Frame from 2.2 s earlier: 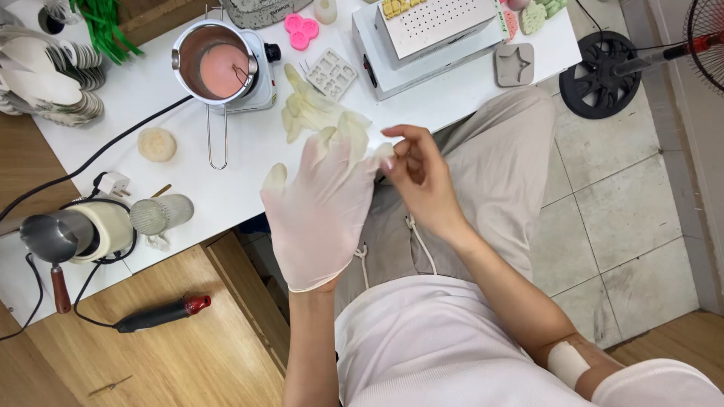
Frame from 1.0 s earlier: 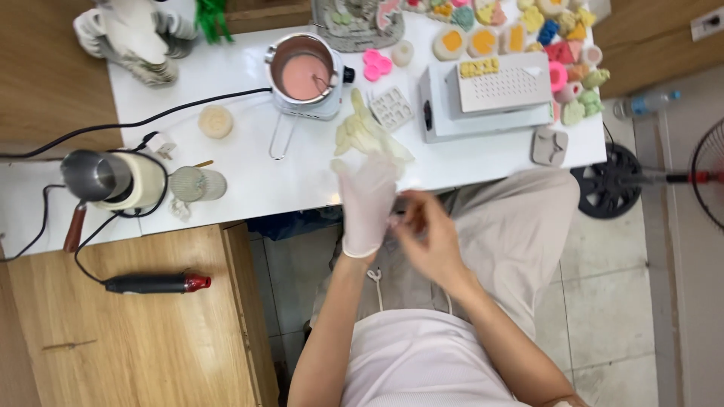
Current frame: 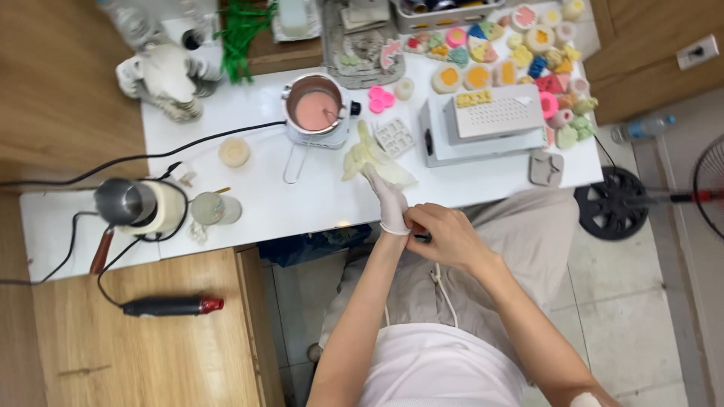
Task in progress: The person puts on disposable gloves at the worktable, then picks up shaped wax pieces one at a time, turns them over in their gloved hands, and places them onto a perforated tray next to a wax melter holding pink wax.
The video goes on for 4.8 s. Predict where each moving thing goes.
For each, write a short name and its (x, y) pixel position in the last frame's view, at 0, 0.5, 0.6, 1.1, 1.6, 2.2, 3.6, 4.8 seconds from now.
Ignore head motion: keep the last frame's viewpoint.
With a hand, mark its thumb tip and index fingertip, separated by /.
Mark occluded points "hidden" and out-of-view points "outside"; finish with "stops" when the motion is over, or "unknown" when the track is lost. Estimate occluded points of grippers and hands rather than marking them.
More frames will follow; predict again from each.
left hand: (373, 169)/(367, 163) (378, 154)/(387, 136) (374, 146)/(384, 124) (383, 129)/(410, 118) (389, 131)/(407, 122) (414, 102)/(401, 84) (476, 160)/(466, 102) (465, 171)/(457, 126)
right hand: (410, 238)/(412, 223) (444, 222)/(449, 192) (441, 220)/(442, 190) (440, 200)/(451, 192) (449, 198)/(458, 182) (438, 177)/(453, 178) (485, 142)/(470, 148) (518, 138)/(509, 153)

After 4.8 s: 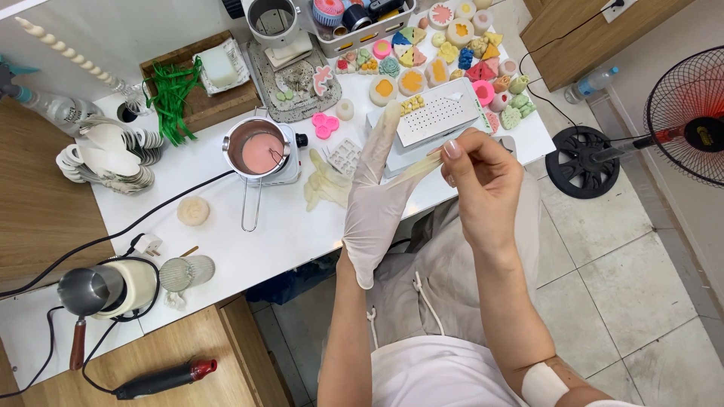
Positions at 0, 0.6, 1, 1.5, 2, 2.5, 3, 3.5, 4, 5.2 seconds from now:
translucent yellowish latex glove: (325, 183) (325, 183) (325, 183) (325, 183) (325, 183) (325, 183) (325, 183) (341, 191) (330, 186) (394, 174)
left hand: (411, 186)/(394, 144) (377, 144)/(360, 97) (335, 122)/(332, 91) (267, 135)/(359, 68) (309, 159)/(379, 97) (311, 276)/(330, 254) (204, 282)/(214, 219) (357, 239)/(344, 227) (373, 211)/(356, 198) (353, 132)/(346, 133)
right hand: (447, 148)/(444, 163) (384, 273)/(413, 223) (359, 278)/(374, 270) (381, 264)/(388, 271) (393, 258)/(375, 252) (370, 293)/(348, 275) (328, 315)/(315, 312) (367, 200)/(378, 206) (366, 193)/(373, 199) (369, 135)/(377, 142)

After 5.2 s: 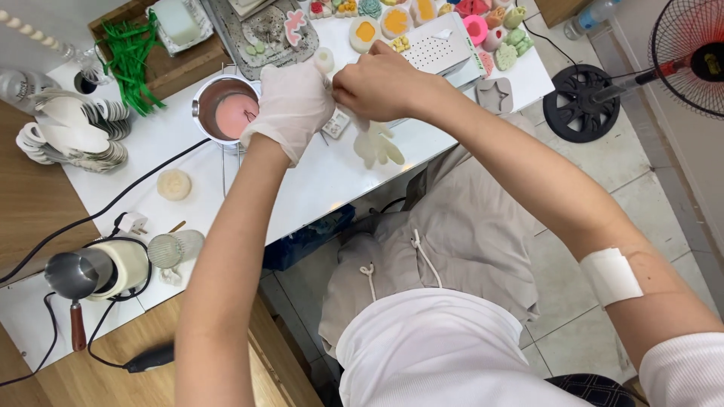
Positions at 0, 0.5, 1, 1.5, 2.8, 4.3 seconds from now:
translucent yellowish latex glove: (373, 138) (380, 147) (375, 128) (368, 155) (358, 197) (370, 174)
left hand: (327, 94)/(320, 96) (372, 116)/(372, 116) (377, 147)/(389, 129) (419, 156)/(415, 157) (415, 223)/(407, 206) (380, 198)/(352, 168)
right hand: (343, 96)/(353, 104) (383, 129)/(391, 129) (408, 166)/(409, 161) (422, 183)/(418, 178) (378, 215)/(361, 184) (411, 162)/(379, 169)

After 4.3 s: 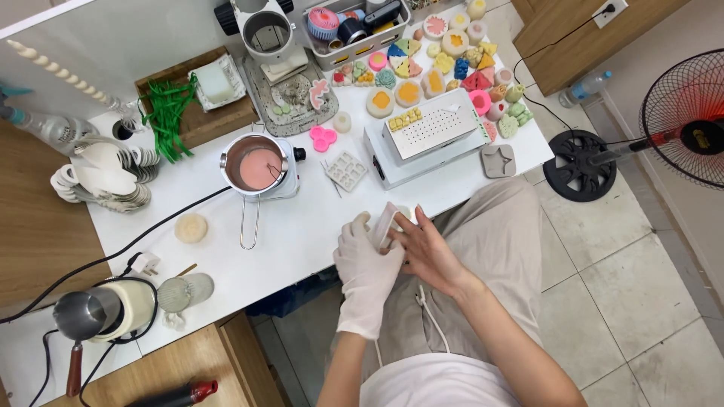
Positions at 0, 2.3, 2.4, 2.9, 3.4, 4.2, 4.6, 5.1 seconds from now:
translucent yellowish latex glove: (389, 224) (413, 216) (412, 216) (443, 202) (411, 214) (422, 206) (424, 216) (426, 232)
right hand: (423, 211)/(391, 215) (422, 215)/(404, 219) (421, 218)/(402, 220) (446, 197)/(440, 190) (413, 208)/(400, 204) (431, 167)/(391, 158) (381, 217)/(359, 185) (388, 237)/(353, 207)

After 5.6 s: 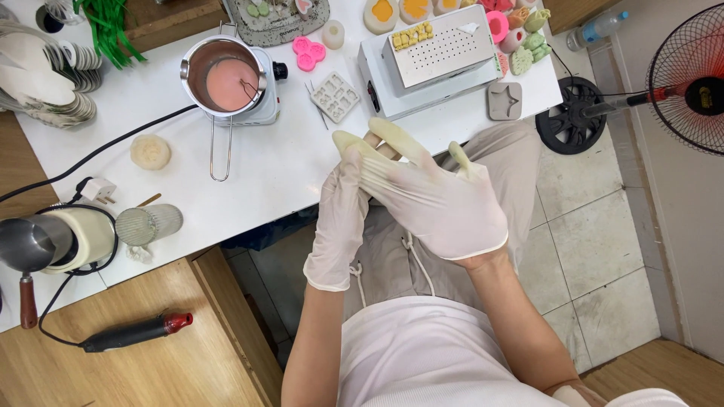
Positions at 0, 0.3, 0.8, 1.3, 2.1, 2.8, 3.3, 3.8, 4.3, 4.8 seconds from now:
translucent yellowish latex glove: (441, 203) (446, 198) (458, 166) (467, 167) (467, 179) (478, 179) (460, 151) (440, 132) (426, 130) (415, 128)
left hand: (352, 153)/(381, 138) (365, 152)/(373, 129) (467, 221)/(421, 168) (423, 162)/(396, 133) (371, 130)/(393, 119) (390, 141)/(402, 115) (450, 196)/(426, 138) (423, 163)/(430, 120) (394, 147)/(386, 143) (392, 147)/(386, 130)
right hand: (389, 194)/(354, 158) (396, 184)/(370, 151) (408, 160)/(391, 102) (424, 150)/(417, 103) (495, 137)/(447, 108) (422, 146)/(404, 111) (442, 133)/(454, 74) (452, 116)/(428, 92) (446, 114)/(435, 77) (434, 109)/(413, 85)

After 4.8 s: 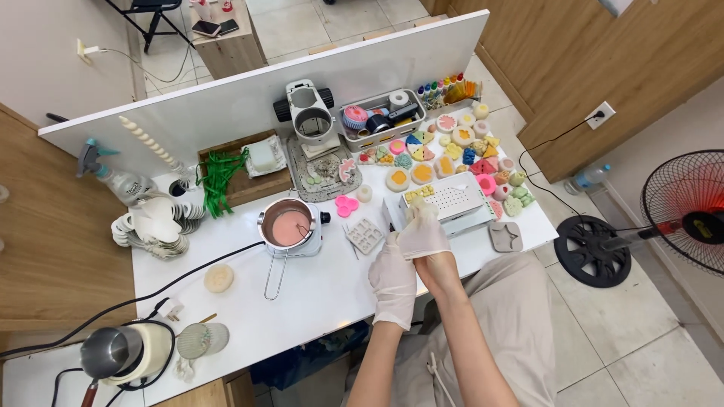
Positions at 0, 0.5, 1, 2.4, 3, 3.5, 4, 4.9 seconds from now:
translucent yellowish latex glove: (422, 234) (424, 230) (430, 232) (450, 234) (427, 230) (436, 233) (441, 243) (488, 238)
left hand: (406, 249)/(401, 237) (408, 249)/(400, 236) (413, 255)/(404, 238) (431, 275)/(419, 245) (427, 255)/(413, 230) (444, 259)/(450, 239) (441, 269)/(446, 242) (450, 277)/(445, 251)
right hand: (432, 218)/(417, 206) (430, 214)/(416, 203) (438, 217)/(426, 201) (476, 213)/(434, 193) (415, 230)/(411, 211) (437, 230)/(419, 216) (439, 229)/(423, 219) (563, 221)/(518, 168)

